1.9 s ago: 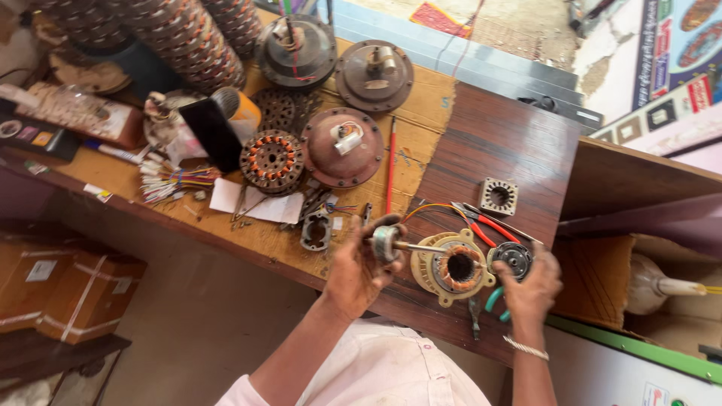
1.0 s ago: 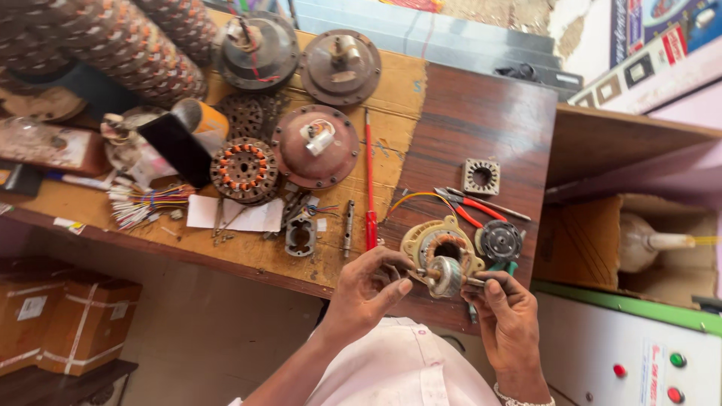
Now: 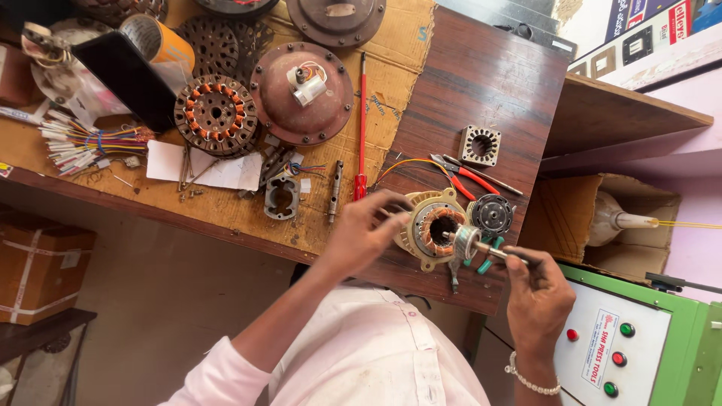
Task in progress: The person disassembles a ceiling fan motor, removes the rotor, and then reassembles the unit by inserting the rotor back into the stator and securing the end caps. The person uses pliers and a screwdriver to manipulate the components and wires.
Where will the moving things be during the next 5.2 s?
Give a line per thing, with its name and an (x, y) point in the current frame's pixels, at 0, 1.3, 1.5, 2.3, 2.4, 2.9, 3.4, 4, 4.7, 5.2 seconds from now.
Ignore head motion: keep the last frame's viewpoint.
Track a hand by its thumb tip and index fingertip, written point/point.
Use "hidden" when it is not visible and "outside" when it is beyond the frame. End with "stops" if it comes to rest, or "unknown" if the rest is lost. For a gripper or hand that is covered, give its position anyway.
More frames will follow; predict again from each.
metal rotor with shaft: (467, 241) (432, 228) (435, 229) (434, 219) (434, 219) (439, 221) (461, 204) (367, 229) (313, 235) (320, 235)
beige motor housing with copper-wound stator and wires: (438, 229) (428, 227) (432, 230) (426, 218) (426, 218) (426, 218) (426, 218) (426, 218) (433, 207) (443, 210)
left hand: (409, 216)/(412, 206) (381, 228)/(382, 216) (381, 225)/(382, 215) (382, 226)/(383, 219) (390, 224)/(389, 217) (433, 230)/(446, 217) (436, 202)/(447, 188) (320, 216)/(325, 204) (263, 239)/(274, 230) (276, 232)/(285, 227)
right hand: (509, 254)/(510, 248) (436, 235)/(447, 225) (447, 241)/(447, 224) (493, 244)/(491, 250) (503, 258)/(495, 265) (530, 275)/(513, 281) (524, 279)/(510, 282) (483, 244)/(481, 236) (450, 210)/(454, 209) (468, 216)/(472, 209)

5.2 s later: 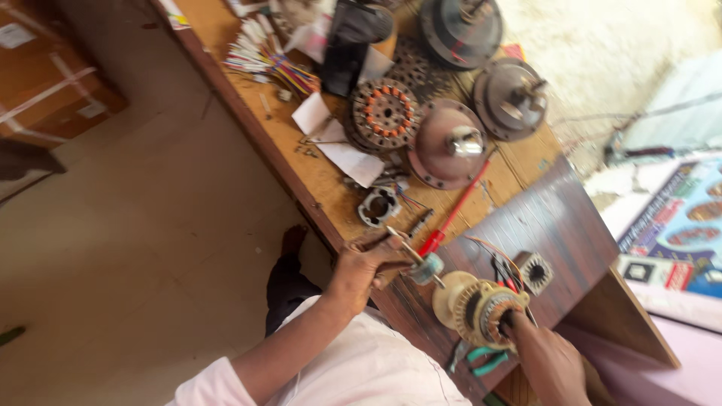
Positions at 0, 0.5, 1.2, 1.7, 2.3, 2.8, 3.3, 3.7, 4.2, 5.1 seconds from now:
metal rotor with shaft: (426, 268) (466, 286) (523, 338) (515, 338) (539, 351) (548, 356) (530, 344) (498, 288) (527, 309) (552, 332)
beige motor housing with copper-wound stator and wires: (494, 315) (497, 315) (531, 339) stops
left hand: (397, 241)/(399, 240) (446, 250)/(446, 249) (541, 356)/(561, 342) (527, 359)/(560, 350) (556, 383)/(581, 366) (585, 368)/(613, 369) (504, 238)/(511, 249) (495, 250)/(503, 258) (562, 291)/(555, 294) (587, 319)/(579, 315)
right hand: (517, 334)/(521, 331) (523, 315)/(513, 301) (539, 316)/(532, 305) (526, 314)/(518, 307) (554, 322)/(545, 313) (544, 322)/(537, 317) (580, 346)/(569, 333) (574, 310)/(560, 293) (581, 349)/(601, 339) (569, 354)/(572, 330)

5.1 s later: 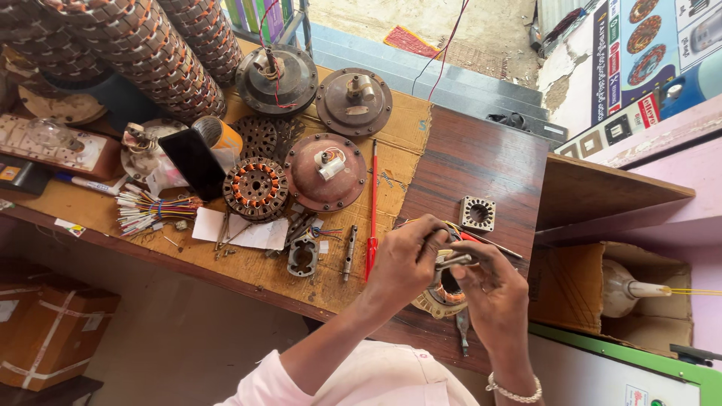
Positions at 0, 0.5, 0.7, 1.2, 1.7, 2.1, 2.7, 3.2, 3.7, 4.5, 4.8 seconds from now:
metal rotor with shaft: (438, 262) (485, 243) (466, 249) (452, 262) (427, 266) (461, 250) (459, 266) (464, 261) (463, 261) (475, 257) (477, 258)
left hand: (443, 234)/(443, 234) (381, 196)/(390, 198) (413, 213)/(423, 216) (430, 231)/(437, 239) (420, 229)/(425, 230) (426, 264)/(432, 256) (430, 268)/(422, 263) (440, 258)/(442, 249) (437, 258)/(439, 248) (448, 250)/(460, 236) (427, 237)/(441, 228)
right hand: (454, 269)/(456, 247) (532, 254)/(525, 252) (512, 255)/(507, 254) (503, 253)/(496, 259) (473, 269)/(462, 264) (503, 260)/(490, 256) (507, 267)/(495, 262) (505, 265)/(491, 260) (508, 269)/(496, 264) (521, 278)/(508, 271) (531, 279)/(519, 272)

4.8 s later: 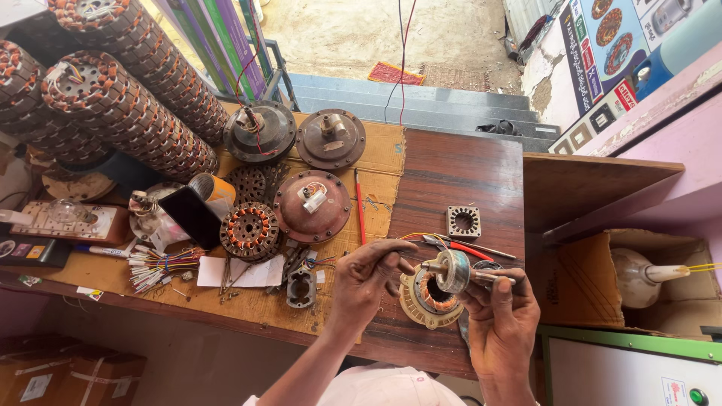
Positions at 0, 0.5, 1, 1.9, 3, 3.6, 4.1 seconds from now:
metal rotor with shaft: (452, 271) (453, 275) (447, 278) (450, 286) (481, 297) (496, 307) (495, 302)
beige motor housing with copper-wound stator and wires: (434, 295) (434, 295) (434, 295) (434, 295) (434, 295) (434, 295) (447, 289)
left hand: (399, 258)/(410, 248) (412, 271)/(417, 261) (409, 274)/(409, 258) (428, 296)/(424, 277) (435, 300)/(433, 284) (457, 309)/(458, 286) (444, 308)/(446, 289)
right hand: (505, 283)/(494, 278) (506, 280)/(495, 277) (499, 284)/(489, 280) (498, 285)/(488, 279) (525, 302)/(513, 300) (539, 312)/(531, 309) (536, 307)/(532, 309)

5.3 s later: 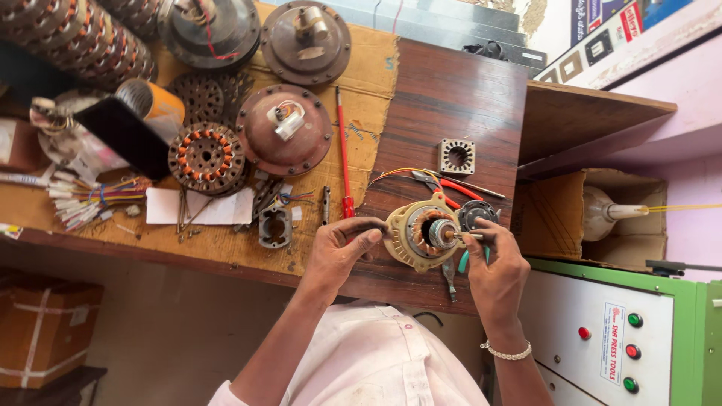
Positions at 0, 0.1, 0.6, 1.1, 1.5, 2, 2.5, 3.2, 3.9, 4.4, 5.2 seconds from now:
left hand: (380, 233)/(386, 226) (374, 236)/(381, 227) (355, 232)/(361, 222) (346, 230)/(353, 221) (348, 232)/(357, 227) (356, 234)/(364, 230) (361, 236)/(370, 234) (364, 233)/(372, 233) (361, 232)/(368, 232) (356, 236)/(362, 234) (431, 220)/(432, 206)
right hand: (465, 235)/(477, 233) (460, 232)/(475, 230) (446, 230)/(461, 226) (449, 222)/(461, 223) (441, 228)/(453, 224) (436, 233)/(444, 227) (440, 234)/(460, 237) (443, 237)/(449, 231) (445, 238)/(449, 230) (486, 224)/(503, 228) (509, 276)/(491, 287)

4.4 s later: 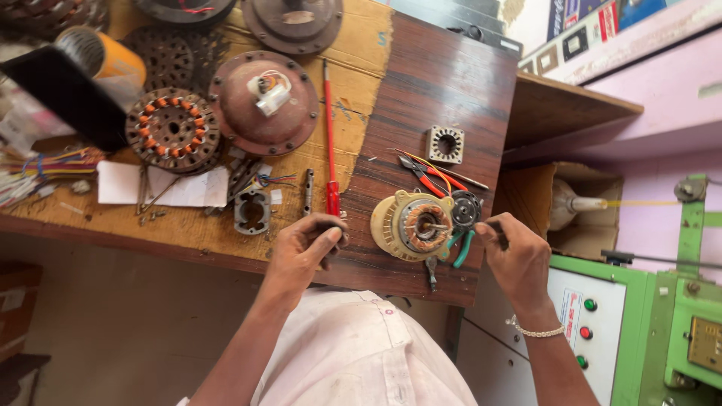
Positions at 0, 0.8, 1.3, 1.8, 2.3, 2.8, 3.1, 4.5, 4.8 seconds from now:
metal rotor with shaft: (426, 226) (423, 219) (386, 219) (386, 219) (386, 219) (386, 219) (386, 219) (387, 230) (388, 229)
beige motor housing with copper-wound stator and wires: (420, 226) (421, 218) (380, 224) stops
small round black motor: (463, 209) (463, 209) (463, 209) (463, 209) (510, 196) (493, 143) (486, 147) stops
left hand: (338, 233)/(345, 229) (418, 217)/(420, 203) (345, 245)/(345, 232) (312, 267)/(310, 256) (318, 254)/(316, 246) (311, 258)/(311, 250) (322, 253)/(323, 239) (387, 228)/(384, 224) (382, 221)/(379, 216)
right hand: (473, 225)/(489, 229) (487, 273)/(468, 282) (463, 244)/(445, 232) (423, 223)/(436, 200) (516, 196)/(529, 181) (482, 149)/(511, 126) (458, 204)/(453, 197) (390, 240)/(399, 219) (392, 237)/(401, 223)

